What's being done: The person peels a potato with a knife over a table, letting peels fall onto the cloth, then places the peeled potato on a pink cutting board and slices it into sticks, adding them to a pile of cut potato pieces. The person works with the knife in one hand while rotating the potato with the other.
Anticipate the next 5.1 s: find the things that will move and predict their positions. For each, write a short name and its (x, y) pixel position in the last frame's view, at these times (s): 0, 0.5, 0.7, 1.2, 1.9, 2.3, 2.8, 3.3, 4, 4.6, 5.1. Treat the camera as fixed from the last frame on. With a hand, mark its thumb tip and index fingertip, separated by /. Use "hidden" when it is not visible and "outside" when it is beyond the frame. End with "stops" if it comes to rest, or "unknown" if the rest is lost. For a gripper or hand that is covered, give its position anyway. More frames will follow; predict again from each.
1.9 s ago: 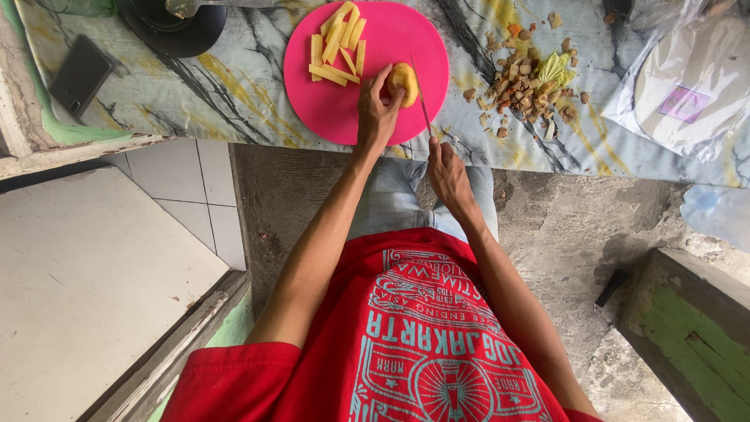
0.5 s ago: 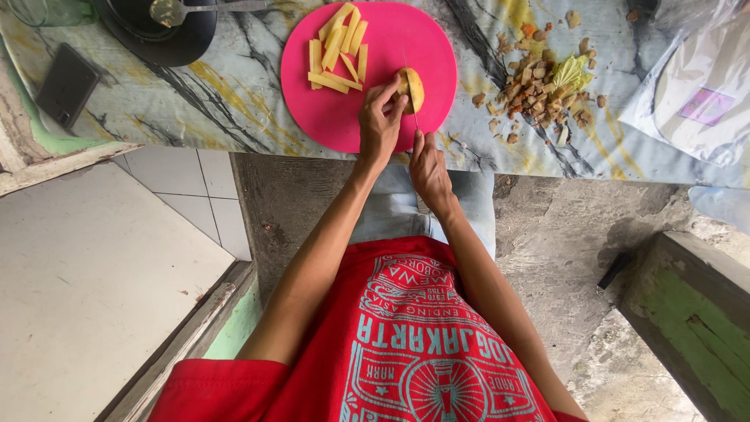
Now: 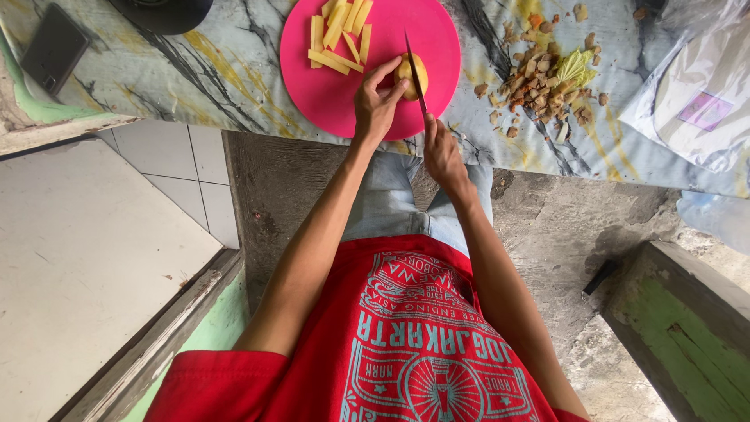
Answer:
kitchen knife: (417, 84) (420, 79) (418, 87) (535, 123) (543, 114) (458, 91) (470, 108) (450, 102) (397, 116) (391, 111) (452, 102)
peeled potato: (411, 76) (473, 52) (473, 52) (507, 26) (449, 52) (327, 123) (319, 110) (335, 112) (301, 160) (232, 137) (345, 117)
peeled potato half: hidden (406, 78) (405, 79) (405, 80) (405, 80) (405, 80) (405, 80) (405, 80) (367, 104) (326, 105) (326, 105)
left hand: (416, 63)/(405, 35) (415, 55)/(406, 25) (412, 56)/(402, 25) (508, 28)/outside outside (342, 66)/(335, 64) (339, 78)/(292, 53) (338, 67)/(307, 60) (360, 109)/(346, 95) (352, 115)/(344, 94) (416, 88)/(416, 44)
right hand: (419, 113)/(422, 83) (411, 107)/(426, 71) (423, 118)/(419, 85) (537, 155)/(516, 182) (541, 150)/(515, 175) (466, 114)/(455, 143) (473, 124)/(467, 150) (451, 114)/(449, 129) (419, 154)/(404, 124) (395, 133)/(395, 160) (450, 126)/(435, 151)

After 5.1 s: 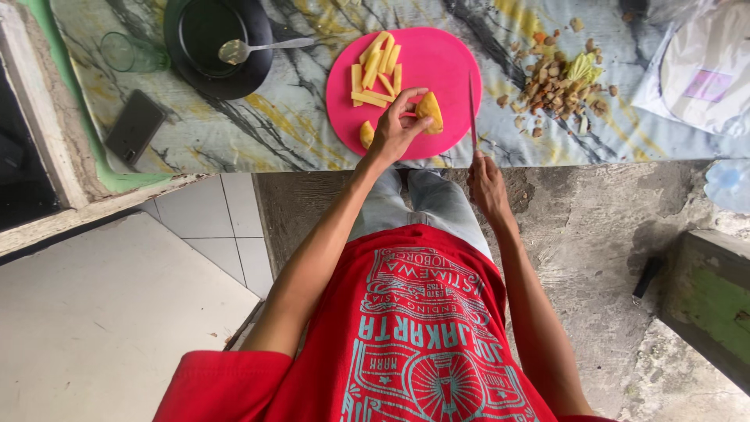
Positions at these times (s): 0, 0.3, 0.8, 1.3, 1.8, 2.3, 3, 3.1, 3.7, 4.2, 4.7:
kitchen knife: (473, 120) (463, 116) (449, 120) (445, 124) (441, 127) (443, 131) (445, 139) (445, 139) (442, 132) stops
left hand: (441, 111)/(435, 76) (447, 93)/(443, 58) (448, 112)/(451, 61) (447, 110)/(443, 70) (444, 111)/(441, 76) (443, 116)/(441, 81) (443, 120)/(443, 77) (443, 120)/(443, 76) (442, 118)/(440, 82) (443, 116)/(440, 88) (437, 125)/(440, 88)
right hand: (476, 139)/(465, 165) (459, 133)/(457, 128) (449, 140)/(441, 116) (445, 156)/(445, 126) (439, 165)/(446, 140) (440, 148)/(444, 152) (448, 186)/(453, 154) (455, 185)/(456, 155) (442, 169)/(447, 141) (443, 174)/(447, 147) (435, 161)/(441, 143)

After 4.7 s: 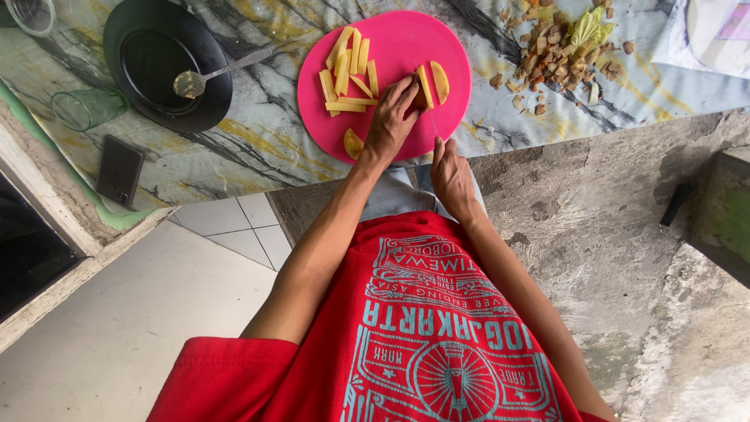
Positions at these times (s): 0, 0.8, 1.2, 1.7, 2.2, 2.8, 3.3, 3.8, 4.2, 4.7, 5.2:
kitchen knife: (431, 113) (433, 110) (438, 101) (430, 114) (428, 117) (425, 117) (432, 119) (451, 111) (415, 89) (485, 58) (492, 91)
peeled potato: (417, 90) (420, 92) (419, 95) (418, 94) (418, 92) (417, 90) (423, 104) (421, 143) stops
potato slice: (425, 87) (425, 87) (438, 80) (439, 81) (439, 81) (439, 81) (439, 81) (439, 81) (439, 81) (436, 71) (428, 75)
left hand: (428, 102)/(425, 61) (431, 99)/(425, 54) (436, 97)/(421, 54) (434, 95)/(423, 60) (432, 96)/(423, 64) (426, 101)/(423, 66) (430, 94)/(422, 53) (422, 67)/(406, 29) (398, 92)/(399, 60) (449, 83)/(458, 41) (436, 83)/(438, 39)
right hand: (431, 144)/(435, 122) (444, 141)/(441, 112) (451, 135)/(446, 107) (438, 155)/(439, 124) (436, 155)/(441, 128) (429, 132)/(436, 136) (438, 156)/(439, 128) (458, 142)/(459, 163) (416, 119)/(431, 110) (467, 82)/(470, 78) (473, 112)/(479, 113)

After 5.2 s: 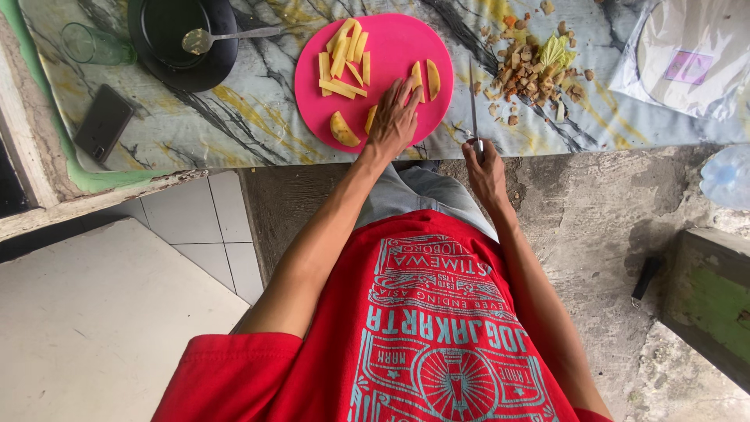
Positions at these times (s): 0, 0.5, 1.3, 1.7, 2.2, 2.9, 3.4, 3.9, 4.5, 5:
kitchen knife: (473, 109) (475, 113) (428, 118) (434, 113) (417, 111) (415, 117) (418, 112) (421, 126) (439, 90) (463, 102)
potato slice: (417, 80) (408, 79) (392, 78) (408, 85) (409, 87) (409, 88) (408, 88) (410, 87) (409, 80) (412, 71)
left hand: (425, 101)/(431, 62) (440, 93)/(447, 56) (397, 61)/(392, 37) (413, 73)/(410, 51) (415, 72)/(415, 61) (416, 72)/(416, 67) (417, 71)/(417, 67) (417, 69)/(416, 64) (432, 76)/(407, 49) (414, 72)/(408, 28)
right hand: (455, 124)/(461, 131) (462, 128)/(464, 145) (424, 131)/(433, 151) (439, 141)/(428, 121) (421, 141)/(415, 106) (411, 136)/(422, 125) (420, 139)/(422, 107) (430, 155)/(425, 126) (444, 108)/(433, 141) (467, 112)/(457, 154)

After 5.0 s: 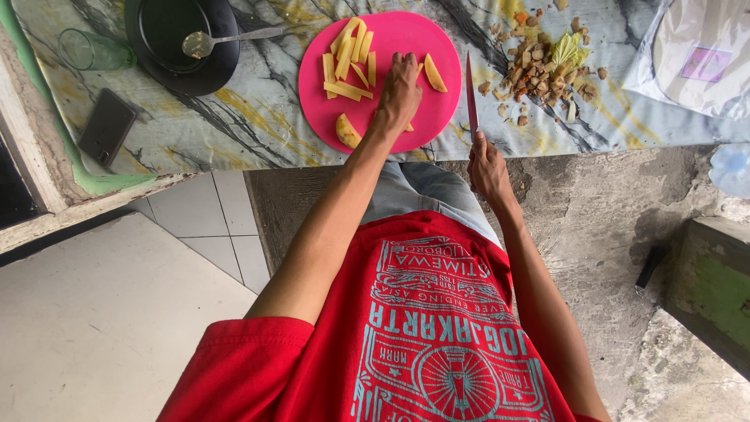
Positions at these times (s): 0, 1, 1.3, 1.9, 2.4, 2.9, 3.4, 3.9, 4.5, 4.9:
kitchen knife: (471, 101) (464, 99) (472, 104) (445, 104) (440, 105) (436, 108) (436, 112) (437, 112) (433, 91) (454, 154)
left hand: (420, 67)/(414, 21) (456, 66)/(437, 10) (450, 70)/(449, 39) (438, 76)/(428, 52) (434, 60)/(434, 44) (436, 60)/(435, 48) (435, 64)/(433, 55) (434, 63)/(432, 48) (434, 62)/(430, 44) (453, 66)/(436, 29)
right hand: (476, 112)/(465, 153) (469, 110)/(464, 152) (477, 116)/(467, 157) (453, 123)/(451, 152) (445, 131)/(437, 93) (437, 135)/(441, 103) (433, 121)/(441, 136) (441, 140)/(444, 111) (437, 121)/(440, 93) (466, 172)/(463, 199)

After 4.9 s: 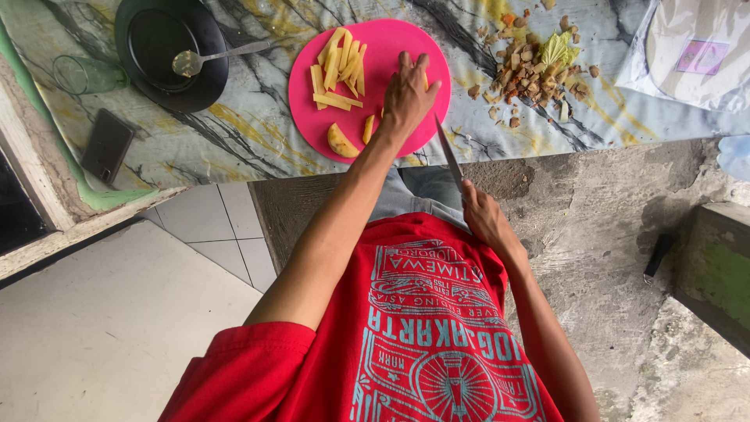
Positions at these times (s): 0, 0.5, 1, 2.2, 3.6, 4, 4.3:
kitchen knife: (450, 155) (467, 129) (482, 125) (425, 118) (459, 165) (465, 145) (459, 130)
peeled potato: (398, 133) (398, 133) (407, 99) (412, 94) hidden hidden hidden
rounded potato slice: (424, 80) (398, 73) (372, 67) stops
left hand: (445, 66)/(426, 29) (403, 89)/(409, 66) (423, 85)/(422, 72) (425, 80)/(423, 68) (433, 92)/(424, 58) (360, 55)/(368, 22) (367, 79)/(365, 59)
right hand: (463, 173)/(461, 199) (483, 155)/(480, 189) (494, 148)/(487, 181) (432, 147)/(430, 118) (473, 194)/(475, 190) (482, 169)/(484, 203) (478, 155)/(480, 189)

